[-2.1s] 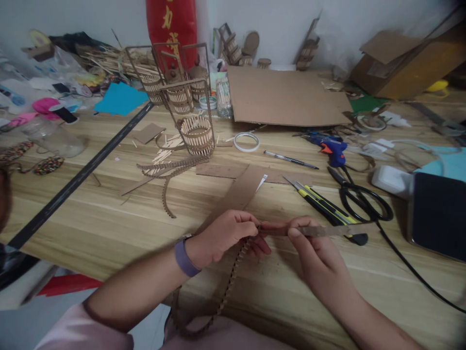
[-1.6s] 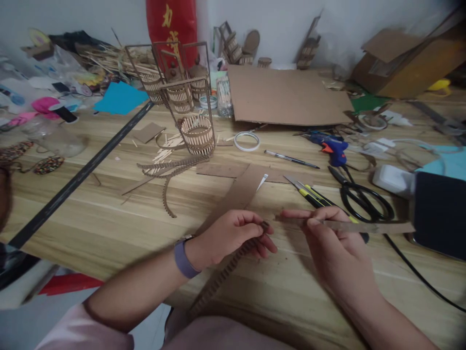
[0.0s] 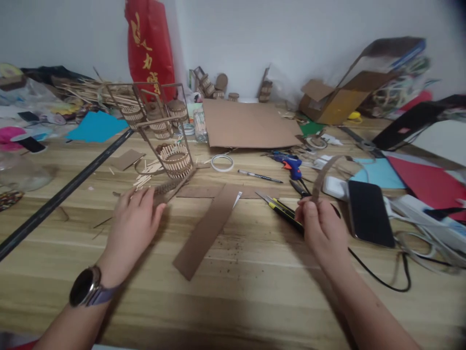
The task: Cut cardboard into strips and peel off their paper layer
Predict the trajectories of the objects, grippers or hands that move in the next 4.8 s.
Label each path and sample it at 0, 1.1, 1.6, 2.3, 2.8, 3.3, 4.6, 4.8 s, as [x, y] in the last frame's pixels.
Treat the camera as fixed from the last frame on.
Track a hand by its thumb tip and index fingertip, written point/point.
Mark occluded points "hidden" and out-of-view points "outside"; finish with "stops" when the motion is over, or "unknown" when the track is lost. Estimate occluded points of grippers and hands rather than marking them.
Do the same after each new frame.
corrugated cardboard strip: [165, 189] [160, 202] stops
wide rectangular cardboard piece: [208, 229] [220, 218] [223, 257] [236, 228] [239, 246] [239, 246] [244, 243] [244, 248]
long straight-edged cardboard piece: [211, 192] [211, 192] [211, 192] [211, 192] [233, 191] [235, 187] [238, 226] [244, 233]
yellow and black utility knife: [285, 211] [285, 211] [285, 211] [284, 211] [299, 208] [296, 220] stops
left hand: [164, 202]/[162, 193] [205, 242]/[208, 227] [201, 245]/[209, 246] [226, 233]/[231, 226] [221, 204]/[225, 198] [223, 187]/[224, 187] [220, 248]/[226, 224] [223, 254]/[227, 235]
right hand: [304, 198]/[299, 208] [355, 200]/[351, 206] [289, 242]/[279, 241] [280, 221]/[282, 211] [302, 216]/[301, 205] [300, 227]/[295, 217] [295, 244]/[301, 246] [277, 254]/[280, 243]

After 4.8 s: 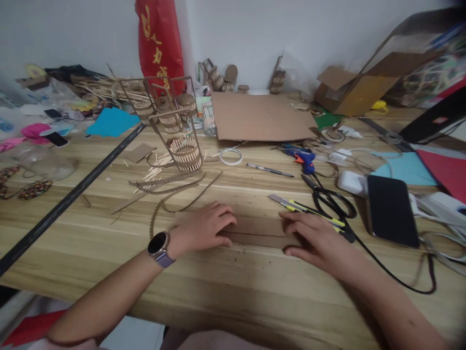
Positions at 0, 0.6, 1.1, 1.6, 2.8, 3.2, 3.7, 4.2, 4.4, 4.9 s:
curved corrugated cardboard strip: [158, 205] [136, 201] [132, 194] stops
wide rectangular cardboard piece: [251, 240] [248, 237] [248, 237] [251, 230] stops
long straight-edged cardboard piece: [251, 226] [241, 224] [244, 223] [249, 216] stops
yellow and black utility knife: [312, 213] [312, 213] [312, 213] [305, 194] [314, 201] stops
left hand: [231, 246]/[235, 227] [197, 207]/[197, 200] [221, 239]/[228, 220] [224, 233]/[227, 216] [199, 217]/[209, 211] stops
right hand: [285, 247]/[288, 238] [289, 240]/[294, 239] [292, 235]/[289, 225] [302, 223]/[294, 211] [300, 228]/[291, 219] stops

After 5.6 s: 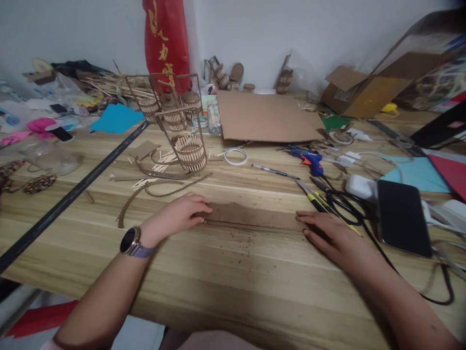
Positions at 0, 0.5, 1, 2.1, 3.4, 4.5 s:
left hand: [202, 218]/[212, 213] [203, 218]/[212, 213] [202, 218]/[212, 213] [203, 217]/[212, 213] [202, 217]/[211, 215] [214, 215]/[212, 223]

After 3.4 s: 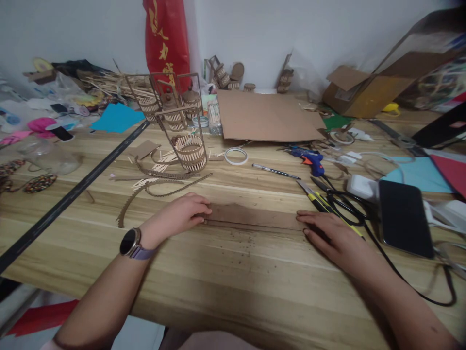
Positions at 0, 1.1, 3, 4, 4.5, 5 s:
black and clear pen: [276, 171] [276, 171] hidden [300, 236] stops
left hand: [203, 217]/[211, 215] [214, 215]/[213, 223] [246, 219]/[270, 223] [245, 220]/[267, 220] [235, 223]/[261, 217] [234, 220]/[261, 218]

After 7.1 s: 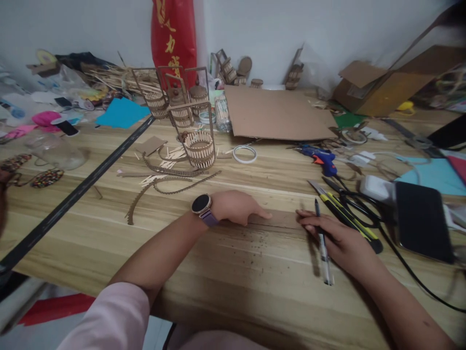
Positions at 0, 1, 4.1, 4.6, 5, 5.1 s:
black and clear pen: [323, 242] [356, 247] [362, 246] [371, 269] [339, 262] [339, 262]
left hand: [244, 219]/[271, 217] [253, 215]/[293, 221] [253, 219]/[293, 219] [251, 219]/[289, 223] [242, 216]/[264, 216] [237, 214]/[258, 214]
right hand: [308, 228]/[298, 225] [326, 225]/[315, 214] [310, 232]/[313, 241] [329, 233]/[320, 226] [310, 234]/[296, 226] [310, 234]/[296, 226]

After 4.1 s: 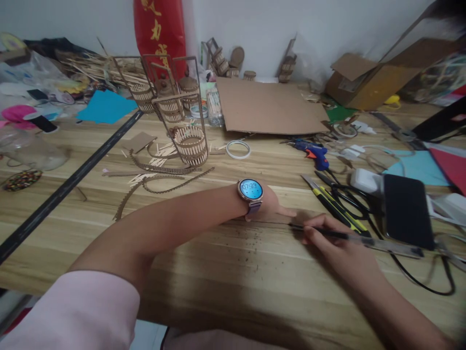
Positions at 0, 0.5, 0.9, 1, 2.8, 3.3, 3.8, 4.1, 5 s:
long straight-edged cardboard piece: [264, 218] [266, 217] [257, 215] stops
black and clear pen: [353, 238] [361, 260] [331, 255] [330, 255] [241, 223] [241, 227] [246, 228] [261, 225] [249, 225]
left hand: [247, 215]/[286, 213] [246, 215]/[283, 218] [236, 213]/[258, 212] [231, 211]/[252, 210] [214, 209]/[245, 215] [217, 209]/[245, 214] [214, 211]/[241, 216] [213, 212]/[241, 215] [216, 206]/[243, 206]
right hand: [303, 226]/[306, 235] [322, 227]/[313, 220] [303, 228]/[290, 220] [303, 229]/[290, 220] [214, 220]/[213, 221] [215, 221]/[214, 222] [220, 223]/[218, 223] [233, 222]/[231, 223] [219, 221]/[219, 222]

